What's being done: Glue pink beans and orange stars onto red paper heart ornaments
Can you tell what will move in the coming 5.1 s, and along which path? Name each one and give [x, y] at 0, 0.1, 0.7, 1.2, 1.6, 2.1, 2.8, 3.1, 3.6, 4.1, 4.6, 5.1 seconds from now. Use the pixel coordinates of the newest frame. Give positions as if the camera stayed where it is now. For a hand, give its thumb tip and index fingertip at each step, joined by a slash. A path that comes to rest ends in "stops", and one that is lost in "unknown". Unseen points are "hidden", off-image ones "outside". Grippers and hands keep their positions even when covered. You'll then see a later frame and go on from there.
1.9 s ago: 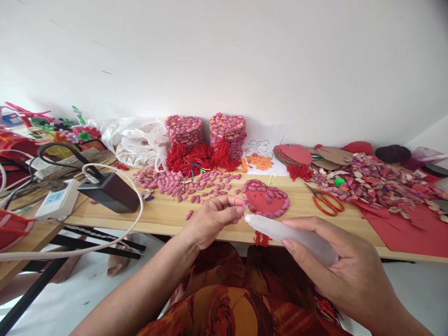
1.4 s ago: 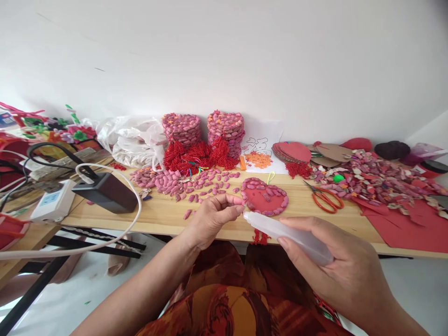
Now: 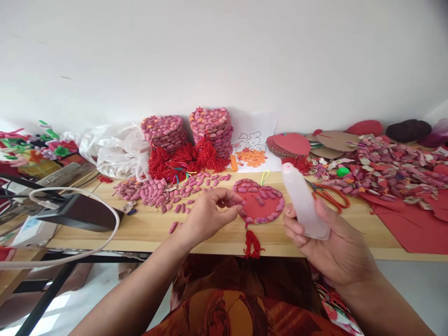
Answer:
translucent glue bottle: [305, 203] [315, 198] [316, 197] [316, 202] stops
pink bean: [243, 203] [242, 199] hidden hidden hidden hidden hidden [251, 195] stops
left hand: [242, 207]/[241, 204] [241, 202]/[241, 200] [244, 196]/[248, 197] [246, 195]/[248, 197] [246, 194]/[248, 198] [246, 194]/[248, 197] [247, 194]/[246, 201] [243, 190]/[246, 194] [245, 192]/[247, 194] [249, 193]/[254, 199] [250, 192]/[253, 199] [224, 185]/[237, 184]
right hand: [313, 200]/[295, 200] [322, 197]/[305, 195] [322, 191]/[309, 193] [323, 194]/[309, 196] [324, 196]/[308, 198] [326, 196]/[309, 198] [325, 197]/[308, 199] [325, 196]/[308, 196] [324, 197]/[309, 198] [324, 197]/[308, 198] [325, 196]/[312, 197] [325, 196]/[315, 198]

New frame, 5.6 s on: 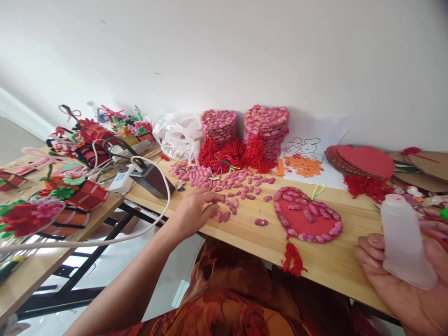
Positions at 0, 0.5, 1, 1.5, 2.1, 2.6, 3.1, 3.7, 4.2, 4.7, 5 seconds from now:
translucent glue bottle: [405, 241] [404, 241] [402, 240] [403, 242] [404, 242] [391, 242] [323, 260] [311, 258] stops
pink bean: hidden hidden hidden [213, 213] [213, 212] [212, 212] [232, 213] [247, 222] [248, 222] stops
left hand: [218, 203]/[224, 202] [211, 208]/[219, 212] [213, 212]/[218, 211] [216, 213]/[216, 213] [215, 213]/[216, 212] [213, 212]/[212, 212] [230, 215]/[229, 211] [246, 225]/[245, 219] [249, 226]/[247, 219] stops

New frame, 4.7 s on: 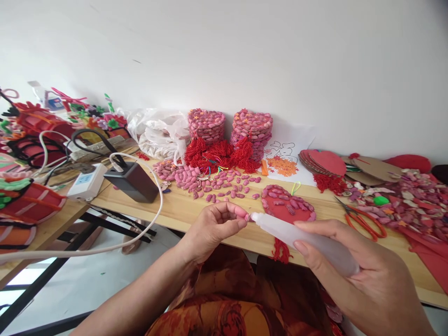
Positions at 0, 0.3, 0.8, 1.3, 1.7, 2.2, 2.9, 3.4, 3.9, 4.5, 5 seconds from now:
translucent glue bottle: [307, 242] [307, 241] [309, 239] [304, 251] [307, 254] [308, 245] [314, 232] [385, 216] [364, 220] stops
pink bean: [249, 217] [250, 218] [253, 219] [250, 215] [251, 215] [256, 215] [275, 223] [280, 203] [284, 208] [281, 208] [279, 207]
left hand: [250, 222]/[245, 216] [250, 221]/[246, 217] [252, 223]/[247, 217] [250, 216]/[245, 213] [254, 218]/[249, 214] [259, 218]/[253, 213] [279, 224]/[271, 220] [281, 205]/[281, 203] [281, 209]/[286, 211] [278, 209]/[282, 210] [274, 201]/[280, 203]
right hand: [302, 245]/[300, 234] [303, 244]/[301, 233] [303, 240]/[302, 228] [300, 254]/[299, 240] [300, 256]/[299, 242] [305, 245]/[304, 237] [327, 226]/[310, 223] [387, 225]/[365, 210] [368, 227]/[352, 217] [367, 229]/[350, 220] [369, 231]/[351, 221]

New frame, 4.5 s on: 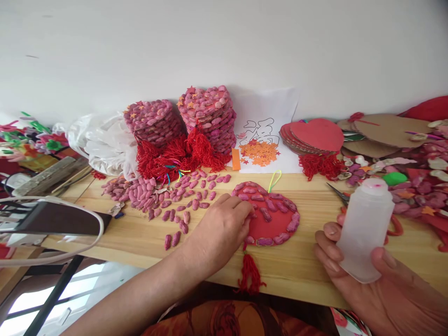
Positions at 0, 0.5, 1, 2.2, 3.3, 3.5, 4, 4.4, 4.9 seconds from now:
translucent glue bottle: [365, 231] [365, 229] [364, 230] [360, 228] [357, 235] [354, 230] [355, 227] [350, 235] [328, 263]
left hand: [246, 218]/[253, 219] [239, 210]/[247, 210] [250, 217]/[255, 219] [246, 215]/[248, 226] [155, 243]/[162, 236] [157, 247]/[168, 242] [153, 243]/[160, 241] [153, 244]/[159, 241] [152, 250]/[157, 248]
right hand: [366, 248]/[344, 225] [370, 249]/[345, 227] [369, 247]/[345, 222] [365, 242]/[343, 218] [351, 239]/[350, 220] [344, 246]/[349, 214] [344, 227]/[344, 213] [336, 247]/[343, 221] [319, 290]/[316, 241]

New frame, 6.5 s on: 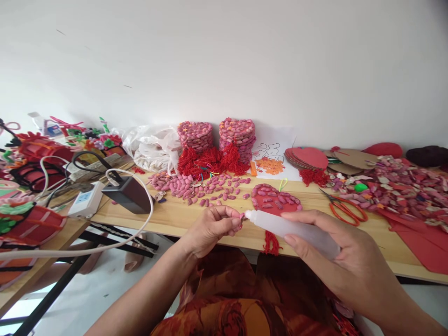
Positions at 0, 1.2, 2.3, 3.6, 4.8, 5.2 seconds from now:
translucent glue bottle: [294, 232] [296, 234] [295, 235] [297, 245] [298, 239] [296, 243]
pink bean: [242, 217] [246, 218] [246, 219] [249, 217] [256, 213] [255, 212]
left hand: [242, 220]/[240, 220] [245, 222]/[243, 222] [247, 224]/[243, 224] [249, 220]/[245, 220] [256, 216]/[252, 217] [254, 212]/[251, 215]
right hand: [291, 235]/[286, 218] [293, 235]/[287, 222] [295, 236]/[290, 222] [295, 242]/[288, 232] [296, 238]/[291, 230] [300, 240]/[290, 235]

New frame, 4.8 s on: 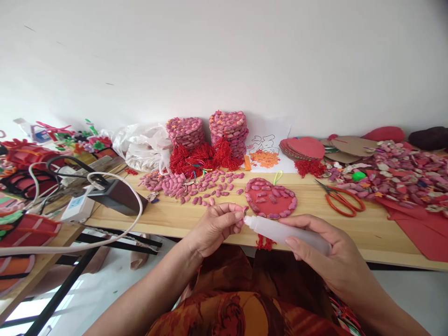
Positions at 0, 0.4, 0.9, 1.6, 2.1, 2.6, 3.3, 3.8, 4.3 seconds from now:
translucent glue bottle: [288, 235] [286, 238] [359, 191] [334, 186] [327, 194] stops
pink bean: [245, 210] [244, 209] [250, 195] [266, 204] [267, 204] hidden hidden hidden hidden
left hand: [244, 213]/[242, 214] [243, 209]/[241, 211] [250, 202]/[246, 205] [263, 207]/[262, 206] [265, 205]/[264, 207] [265, 205]/[264, 206] [266, 198]/[263, 203] [267, 204]/[274, 203] [268, 205]/[272, 205]
right hand: [286, 234]/[282, 225] [290, 236]/[281, 230] [370, 199]/[347, 186] [339, 189]/[329, 184] [330, 196]/[322, 190] [329, 199]/[324, 190] [330, 199]/[323, 192] stops

